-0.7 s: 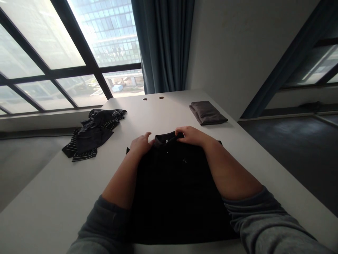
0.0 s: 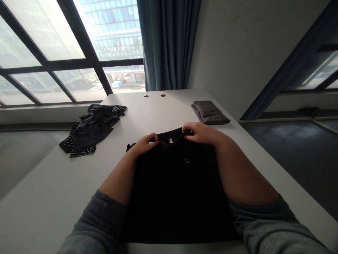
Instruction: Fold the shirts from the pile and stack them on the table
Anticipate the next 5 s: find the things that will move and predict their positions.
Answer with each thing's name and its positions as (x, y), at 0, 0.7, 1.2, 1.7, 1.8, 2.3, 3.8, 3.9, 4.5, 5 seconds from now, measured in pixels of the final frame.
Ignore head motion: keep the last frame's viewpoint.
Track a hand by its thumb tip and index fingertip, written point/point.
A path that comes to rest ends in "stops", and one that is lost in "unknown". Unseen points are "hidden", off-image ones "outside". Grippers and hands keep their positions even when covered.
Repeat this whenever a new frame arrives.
black polo shirt: (178, 185) (177, 180) (177, 181) (177, 183) (176, 183) (177, 182) (172, 167) stops
left hand: (159, 143)/(157, 142) (152, 127)/(150, 124) (150, 125)/(148, 126) (159, 137)/(159, 125) (161, 134)/(163, 129) (162, 135)/(163, 134) (155, 124)/(153, 124) (154, 125)/(151, 123) (125, 140)/(122, 142) (129, 154)/(131, 152)
right hand: (186, 137)/(182, 136) (184, 123)/(184, 123) (184, 120)/(186, 123) (180, 128)/(176, 125) (178, 129)/(174, 127) (178, 127)/(175, 127) (176, 123)/(179, 123) (177, 123)/(181, 121) (208, 138)/(211, 139) (212, 153)/(205, 148)

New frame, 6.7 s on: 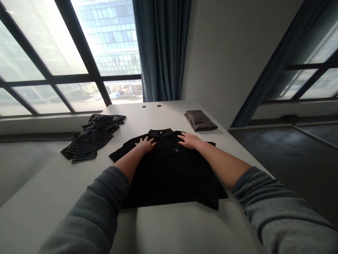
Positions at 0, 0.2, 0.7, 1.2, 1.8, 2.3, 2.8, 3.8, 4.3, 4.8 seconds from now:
black polo shirt: (167, 167) (165, 163) (161, 155) (157, 152) (160, 171) (163, 176) (164, 180) (165, 180) (165, 180) (164, 177)
left hand: (156, 143)/(154, 138) (155, 139)/(152, 134) (151, 137)/(149, 132) (129, 159)/(131, 156) (106, 242)/(113, 237) (135, 215)/(140, 204) outside/(154, 219) (141, 139)/(135, 135) (140, 137)/(130, 135) (184, 133)/(181, 128)
right hand: (180, 142)/(179, 136) (177, 140)/(177, 134) (174, 133)/(173, 127) (190, 173)/(183, 166) (229, 223)/(217, 226) (206, 212)/(197, 202) (202, 225)/(193, 199) (194, 141)/(198, 135) (196, 139)/(201, 135) (196, 144)/(200, 138)

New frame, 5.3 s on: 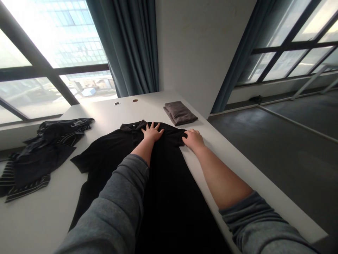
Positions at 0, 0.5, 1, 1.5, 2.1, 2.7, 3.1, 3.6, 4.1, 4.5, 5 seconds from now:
left hand: (164, 129)/(159, 124) (186, 141)/(179, 141) (183, 139)/(183, 140) (184, 146)/(182, 144) (181, 143)/(177, 137) (159, 128)/(156, 124) unknown
right hand: (184, 137)/(184, 133) (186, 131)/(183, 129) (188, 130)/(185, 129) (190, 130)/(186, 130) (178, 133)/(177, 132) (176, 136)/(176, 129) (174, 139)/(177, 129) (174, 139)/(177, 130) (153, 139)/(152, 132) (118, 141)/(120, 132) unknown

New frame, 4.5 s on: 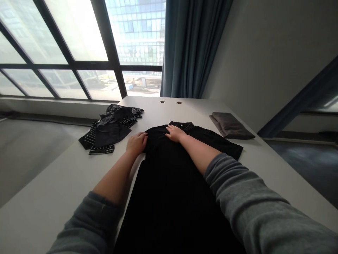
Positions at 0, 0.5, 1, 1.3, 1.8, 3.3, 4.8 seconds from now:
left hand: (146, 138)/(147, 135) (145, 142)/(142, 136) (159, 148)/(156, 139) (156, 147)/(152, 139) (168, 157)/(167, 146) (150, 203)/(155, 185) (137, 154)/(136, 148)

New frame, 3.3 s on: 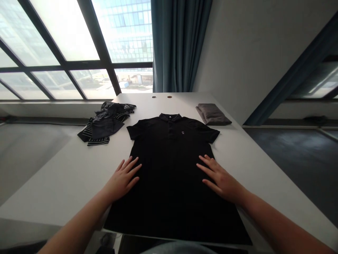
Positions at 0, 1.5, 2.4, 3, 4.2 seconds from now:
black polo shirt: (172, 169) (172, 169) (171, 167) (166, 165) (167, 164)
left hand: (139, 177)/(143, 164) (129, 142)/(129, 138) (135, 134)/(131, 125) (135, 133)/(133, 125) (145, 132)/(146, 129)
right hand: (202, 178)/(195, 164) (215, 138)/(219, 140) (174, 132)/(173, 125) (144, 128)/(144, 123) (151, 116)/(149, 119)

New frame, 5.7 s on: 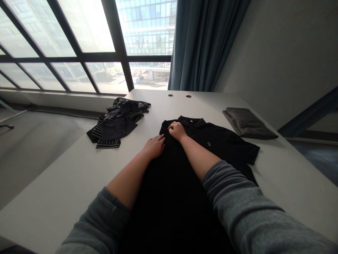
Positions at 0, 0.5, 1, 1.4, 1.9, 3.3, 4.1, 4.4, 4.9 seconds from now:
black polo shirt: (183, 177) (183, 177) (183, 177) (183, 177) (183, 177) (194, 182) (195, 181) (197, 182) (197, 179)
left hand: (164, 144)/(167, 138) (164, 144)/(161, 136) (162, 148)/(157, 139) (157, 158)/(156, 146) (157, 158)/(156, 146) (257, 162)/(244, 154) (257, 163)/(252, 156) (254, 162)/(254, 160) (231, 135)/(229, 134)
right hand: (171, 128)/(167, 130) (163, 128)/(161, 124) (162, 129)/(163, 122) unknown

